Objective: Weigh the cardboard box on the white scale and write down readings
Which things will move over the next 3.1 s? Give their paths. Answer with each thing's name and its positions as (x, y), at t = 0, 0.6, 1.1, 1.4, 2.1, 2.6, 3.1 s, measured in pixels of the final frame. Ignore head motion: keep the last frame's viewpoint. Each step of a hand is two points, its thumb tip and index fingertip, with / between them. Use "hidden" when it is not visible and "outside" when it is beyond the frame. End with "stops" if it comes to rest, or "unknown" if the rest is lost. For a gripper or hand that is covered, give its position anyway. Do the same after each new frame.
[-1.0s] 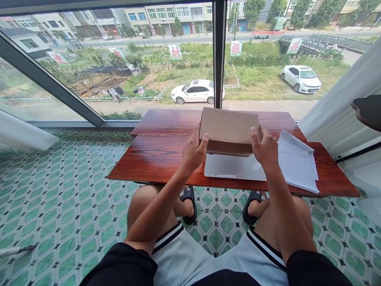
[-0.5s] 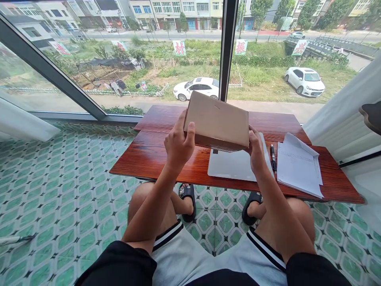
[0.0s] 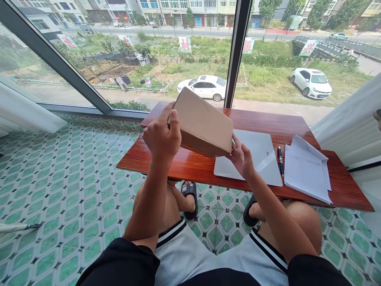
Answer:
brown cardboard box: (202, 123) (201, 130) (200, 130) (196, 130) (191, 133) (190, 135) (191, 137)
left hand: (173, 111)/(174, 103) (175, 116)/(177, 109) (174, 117)/(175, 110) (171, 119)/(172, 112) (162, 124)/(166, 119) (162, 128)/(165, 125) (165, 131)/(166, 128)
right hand: (240, 141)/(230, 129) (235, 143)/(224, 134) (230, 144)/(224, 133) (228, 144)/(223, 133) (222, 150)/(219, 133) (215, 157)/(216, 137) (216, 158)/(215, 139)

